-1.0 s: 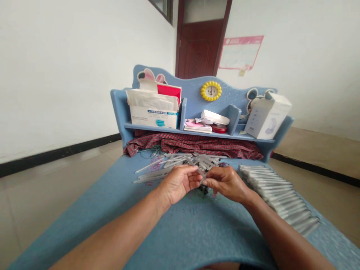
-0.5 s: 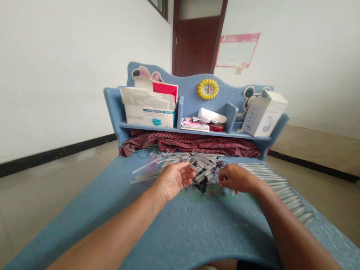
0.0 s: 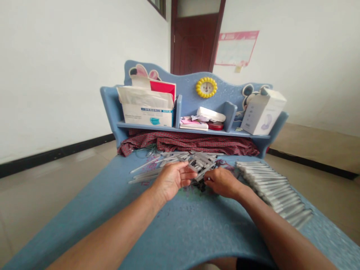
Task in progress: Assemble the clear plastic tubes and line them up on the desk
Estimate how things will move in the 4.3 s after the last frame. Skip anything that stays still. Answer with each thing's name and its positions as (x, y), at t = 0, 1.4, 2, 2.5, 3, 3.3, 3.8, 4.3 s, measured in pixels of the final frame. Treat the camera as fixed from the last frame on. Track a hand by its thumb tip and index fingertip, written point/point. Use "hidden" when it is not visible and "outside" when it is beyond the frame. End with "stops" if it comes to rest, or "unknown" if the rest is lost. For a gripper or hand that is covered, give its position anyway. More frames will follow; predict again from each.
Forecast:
clear plastic pen barrel: (193, 168) (193, 168) (189, 166) (186, 162) (183, 158) stops
right hand: (207, 182)/(208, 184) (203, 174)/(202, 174) (200, 176)/(200, 172) (201, 174)/(200, 171) (198, 171)/(198, 179) (199, 169)/(197, 180) (196, 173)/(195, 178) (197, 170)/(197, 178)

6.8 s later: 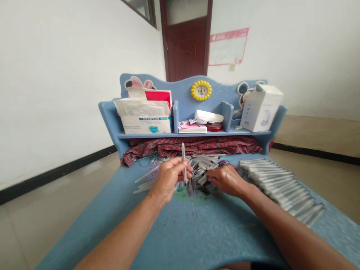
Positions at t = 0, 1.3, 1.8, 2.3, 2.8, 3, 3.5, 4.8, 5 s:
clear plastic pen barrel: (184, 164) (196, 182) (200, 179) (203, 177) (203, 177) (203, 177) (203, 171) (281, 183) (281, 184)
clear pen cap: hidden (217, 159) (213, 163) (213, 169) (212, 172) (211, 172) (212, 162) hidden hidden
left hand: (189, 163)/(190, 164) (203, 179)/(202, 188) (204, 181)/(203, 190) (202, 181)/(200, 190) (203, 183)/(197, 195) (203, 182)/(198, 193) (202, 175)/(200, 184) (199, 180)/(198, 177) (198, 179)/(198, 177)
right hand: (211, 177)/(211, 181) (220, 157)/(220, 157) (218, 157)/(218, 158) (215, 170)/(214, 170) (215, 174)/(215, 174) (214, 172)/(212, 172) (207, 169)/(203, 171) (288, 181)/(282, 182) (294, 181)/(284, 182)

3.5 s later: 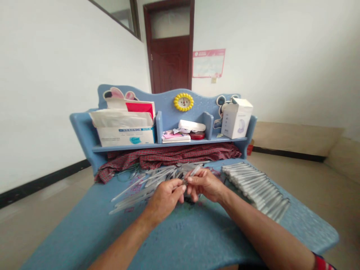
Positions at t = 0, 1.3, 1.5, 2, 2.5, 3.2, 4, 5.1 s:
clear plastic pen barrel: (186, 182) (257, 186) (257, 187) hidden hidden hidden hidden hidden
clear plastic pen barrel: hidden hidden hidden hidden (168, 184) (183, 188) (175, 182) (176, 184)
thin black ink refill: (223, 191) (223, 191) (223, 191) (223, 191) (223, 191) hidden hidden (199, 211)
left hand: (185, 186)/(184, 195) (184, 191)/(183, 188) (183, 191)/(183, 188) (183, 192)/(184, 190) (170, 188)/(169, 191) (183, 183)/(185, 187) (178, 181)/(178, 186) (174, 181)/(176, 183)
right hand: (189, 180)/(187, 181) (263, 183)/(258, 185) (267, 183)/(260, 185) (228, 192)/(225, 194) (201, 176)/(202, 174) (192, 190)/(196, 194) (219, 196)/(222, 201) (208, 215)/(200, 216)

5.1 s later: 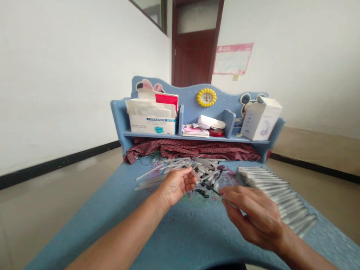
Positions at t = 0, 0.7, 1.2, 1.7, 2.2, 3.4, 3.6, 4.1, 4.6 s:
clear plastic pen barrel: (194, 173) (196, 170) (190, 163) (190, 165) (191, 167) (190, 164) (190, 163) (191, 166) (193, 166)
thin black ink refill: (224, 199) (215, 190) hidden hidden hidden hidden hidden hidden hidden
left hand: (192, 170)/(194, 172) (194, 168)/(198, 170) (186, 163)/(188, 163) (185, 163)/(189, 165) (187, 164)/(192, 167) (198, 167)/(197, 168) (199, 167)/(196, 168) (200, 169)/(196, 169) (201, 169)/(198, 169)
right hand: (229, 205)/(223, 204) (226, 202)/(220, 200) (215, 185)/(216, 188) (214, 197)/(213, 196) (209, 189)/(208, 193) (206, 183)/(207, 183) (206, 181)/(208, 182) (207, 181)/(208, 184) (210, 179)/(208, 177)

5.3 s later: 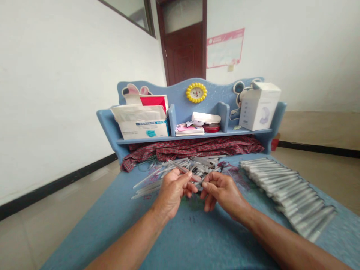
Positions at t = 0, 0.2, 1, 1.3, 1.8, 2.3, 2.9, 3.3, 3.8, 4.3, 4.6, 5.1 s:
clear plastic pen barrel: (188, 173) (189, 173) (187, 171) (187, 171) (186, 170) (186, 169) (187, 170) (187, 171) (177, 165) (162, 194) (162, 198) (162, 206)
small black pen end plug: hidden hidden hidden hidden hidden (205, 183) (205, 184) (203, 186) (190, 183) (154, 205) (153, 208) (153, 214)
left hand: (193, 172)/(191, 173) (194, 173)/(192, 174) (194, 173)/(192, 173) (194, 172)/(191, 173) (194, 172)/(192, 173) (195, 173)/(191, 171) (190, 171)/(191, 168) (188, 169)/(188, 168) (179, 163)/(181, 161) (176, 183)/(173, 187) (168, 197)/(167, 198) (180, 195)/(178, 200)
right hand: (202, 182)/(204, 187) (203, 180)/(204, 188) (204, 177)/(202, 191) (203, 179)/(202, 190) (203, 180)/(203, 192) (205, 179)/(205, 194) (205, 182)/(204, 197) (204, 184)/(202, 200) (204, 180)/(201, 197) (206, 178)/(208, 186) (205, 180)/(208, 189) (200, 187)/(204, 194)

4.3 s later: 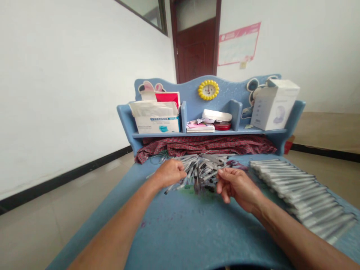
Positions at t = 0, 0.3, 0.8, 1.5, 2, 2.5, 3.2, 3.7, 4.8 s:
clear plastic pen barrel: (174, 184) (174, 187) (174, 194) (199, 194) (198, 193) (210, 181) (210, 180) (214, 173) (298, 183)
small black pen end plug: (166, 193) (166, 195) (166, 200) (191, 212) (185, 206) hidden hidden hidden hidden
left hand: (187, 175)/(184, 178) (178, 187)/(178, 188) (191, 186)/(189, 190) (210, 186)/(210, 193) (213, 188)/(211, 196) (210, 185)/(210, 193) (210, 185)/(205, 198) (214, 178)/(208, 191) (202, 171)/(200, 174)
right hand: (216, 172)/(218, 180) (215, 173)/(217, 182) (210, 180)/(213, 187) (217, 171)/(219, 175) (222, 168)/(223, 172) (220, 174)/(222, 182) (218, 175)/(219, 184) (217, 170)/(217, 176) (307, 180)/(301, 184)

